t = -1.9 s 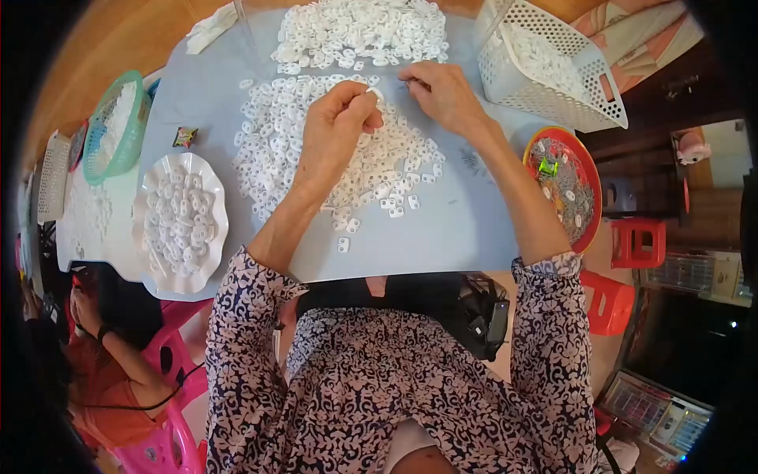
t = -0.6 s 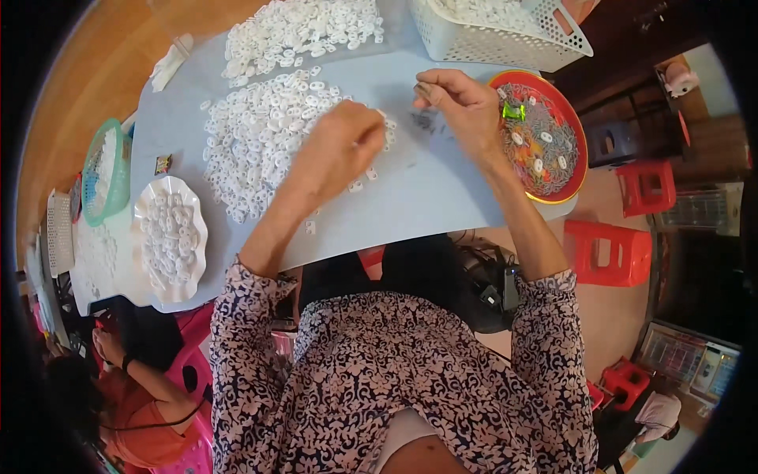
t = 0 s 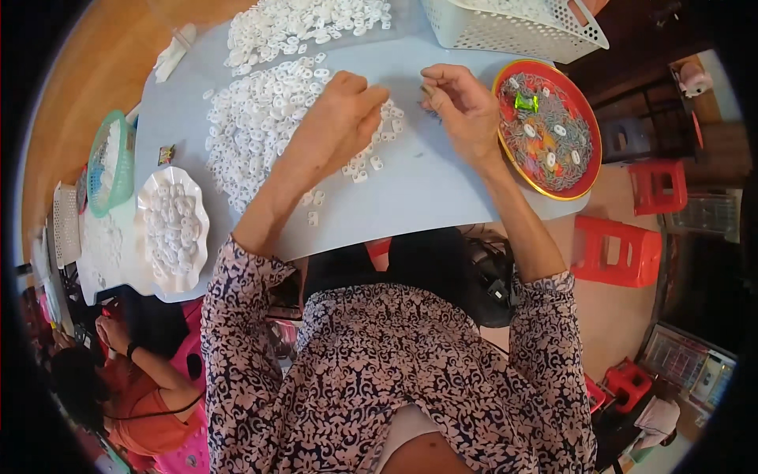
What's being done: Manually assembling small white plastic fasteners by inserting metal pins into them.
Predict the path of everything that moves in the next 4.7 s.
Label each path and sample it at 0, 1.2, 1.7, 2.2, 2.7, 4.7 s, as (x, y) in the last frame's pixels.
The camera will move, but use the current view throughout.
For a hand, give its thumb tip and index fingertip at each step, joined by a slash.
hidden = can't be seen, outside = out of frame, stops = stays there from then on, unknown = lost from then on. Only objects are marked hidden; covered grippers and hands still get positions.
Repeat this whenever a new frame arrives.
left hand: (375, 118)/(379, 108) (365, 91)/(377, 97) (369, 96)/(380, 100) stops
right hand: (427, 92)/(426, 75) (394, 84)/(391, 62) (389, 89)/(386, 68) (386, 92)/(383, 77) (386, 90)/(385, 91) (392, 89)/(388, 90)

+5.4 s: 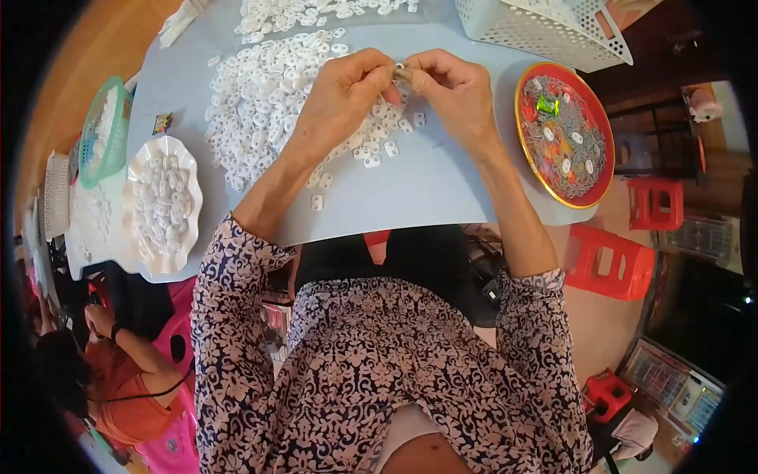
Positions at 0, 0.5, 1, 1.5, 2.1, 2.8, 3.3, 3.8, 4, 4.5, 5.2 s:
white plastic fastener piece: (399, 69) hidden hidden hidden (404, 75) (397, 82) (389, 90) (390, 89) (385, 90) (381, 81) (386, 89)
left hand: (392, 72)/(399, 84) (405, 86)/(410, 80) (372, 119)/(382, 102) (372, 120)/(376, 108) (380, 86)/(385, 86) (374, 79)/(381, 70) (367, 75)/(373, 64) (371, 71)/(377, 63) (370, 73)/(378, 67) (371, 71)/(378, 72) (370, 77)/(371, 99)
right hand: (410, 71)/(407, 74) (436, 52)/(428, 50) (434, 54)/(427, 54) (424, 63)/(419, 63) (413, 72)/(398, 71) (404, 83)/(394, 71) (399, 86)/(393, 63) (399, 88)/(395, 62) (397, 90)/(392, 64) (398, 88)/(392, 64) (379, 105)/(382, 75)

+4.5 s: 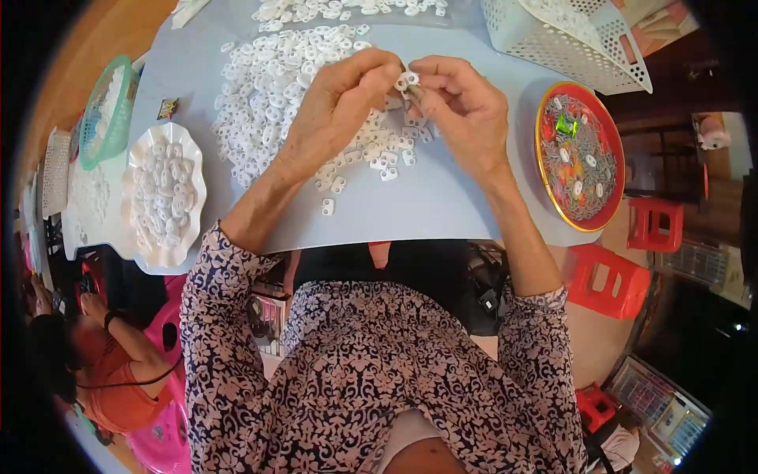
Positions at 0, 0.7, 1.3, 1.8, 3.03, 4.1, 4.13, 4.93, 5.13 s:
white plastic fastener piece: (403, 85) (406, 94) (416, 104) (412, 92) hidden hidden hidden hidden hidden
white plastic fastener piece: (410, 78) (407, 89) (417, 102) (412, 90) hidden hidden hidden hidden hidden
white plastic fastener piece: hidden hidden hidden hidden hidden (359, 62) (358, 64) (372, 82) hidden
left hand: (394, 74)/(400, 76) (392, 80)/(390, 102) (403, 90)/(393, 109) (401, 83)/(392, 106) (284, 33)/(308, 44) (350, 69)/(357, 77) (350, 71)/(357, 79) (351, 85)/(355, 87) (355, 96)/(354, 92)
right hand: (419, 94)/(415, 68) (398, 110)/(404, 79) (403, 115)/(417, 97) (423, 86)/(411, 80) (379, 91)/(369, 77) (378, 59)/(369, 67) (377, 60)/(370, 69) (469, 158)/(474, 152) (458, 142)/(465, 138)

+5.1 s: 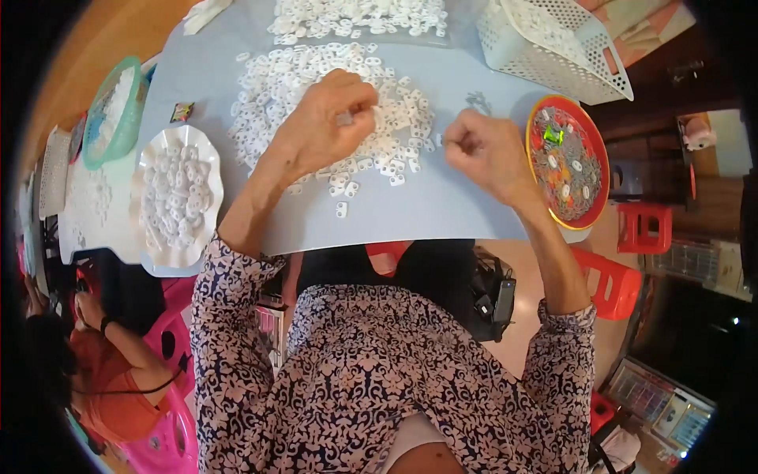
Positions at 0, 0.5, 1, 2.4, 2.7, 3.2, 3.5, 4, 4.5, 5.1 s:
left hand: (365, 108)/(364, 105) (338, 97)/(341, 90) (357, 106)/(362, 95) (392, 105)/(397, 100) (396, 102)/(402, 108) (393, 110)/(397, 116) (395, 106)/(399, 110) (395, 109)/(399, 114) (397, 117)/(402, 118) (395, 116)/(401, 122)
right hand: (455, 152)/(461, 148) (428, 113)/(428, 106) (428, 115)/(430, 109) (412, 114)/(406, 104) (417, 114)/(412, 101) (418, 110)/(415, 88) (419, 105)/(420, 83) (418, 107)/(419, 85) (417, 113)/(416, 92) (415, 113)/(416, 112)

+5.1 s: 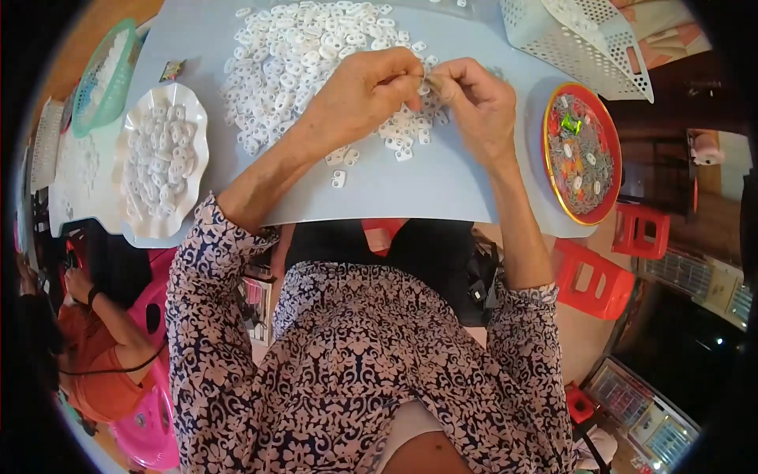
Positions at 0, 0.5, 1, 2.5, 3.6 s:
left hand: (408, 84)/(414, 91) (415, 72)/(425, 81) (413, 72)/(424, 85) (405, 68)/(418, 72) (373, 119)/(379, 107)
right hand: (429, 83)/(430, 83) (434, 82)/(428, 72) (424, 87)/(426, 73) (428, 83)/(422, 69) (433, 79)/(427, 74)

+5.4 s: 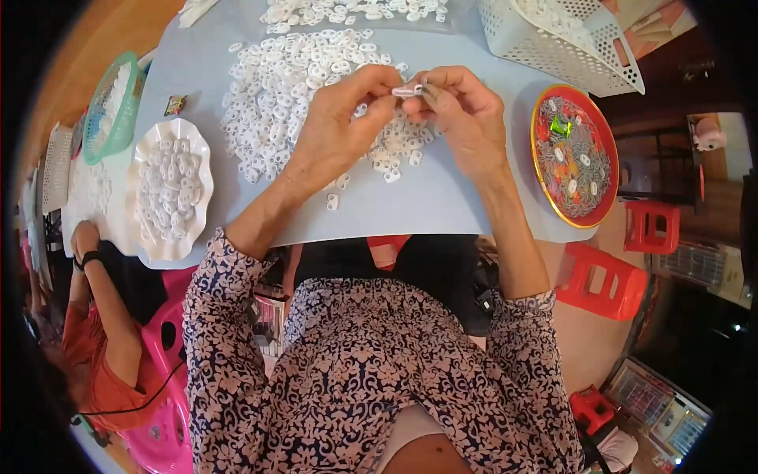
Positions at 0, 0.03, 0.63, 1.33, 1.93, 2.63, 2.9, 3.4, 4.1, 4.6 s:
white plastic fastener piece: (419, 89) (420, 89) (403, 103) (404, 100) (403, 95) (405, 108) (402, 111) (397, 102) hidden hidden
white plastic fastener piece: (403, 91) (403, 90) (393, 82) (402, 87) (402, 84) (406, 104) (402, 109) (397, 100) hidden hidden
left hand: (393, 101)/(397, 87) (392, 99)/(397, 87) (376, 80)/(392, 93) (387, 87)/(400, 93) (390, 90)/(391, 118) (388, 102)/(382, 124) (391, 106)/(389, 128) (399, 103)/(391, 119) (343, 63)/(359, 79) (365, 80)/(376, 93)
right hand: (429, 91)/(419, 81) (430, 90)/(421, 80) (410, 105)/(409, 89) (410, 105)/(414, 88) (409, 106)/(413, 79) (396, 119)/(406, 99) (398, 118)/(408, 103) (416, 97)/(406, 90) (464, 69)/(465, 64) (425, 103)/(421, 94)

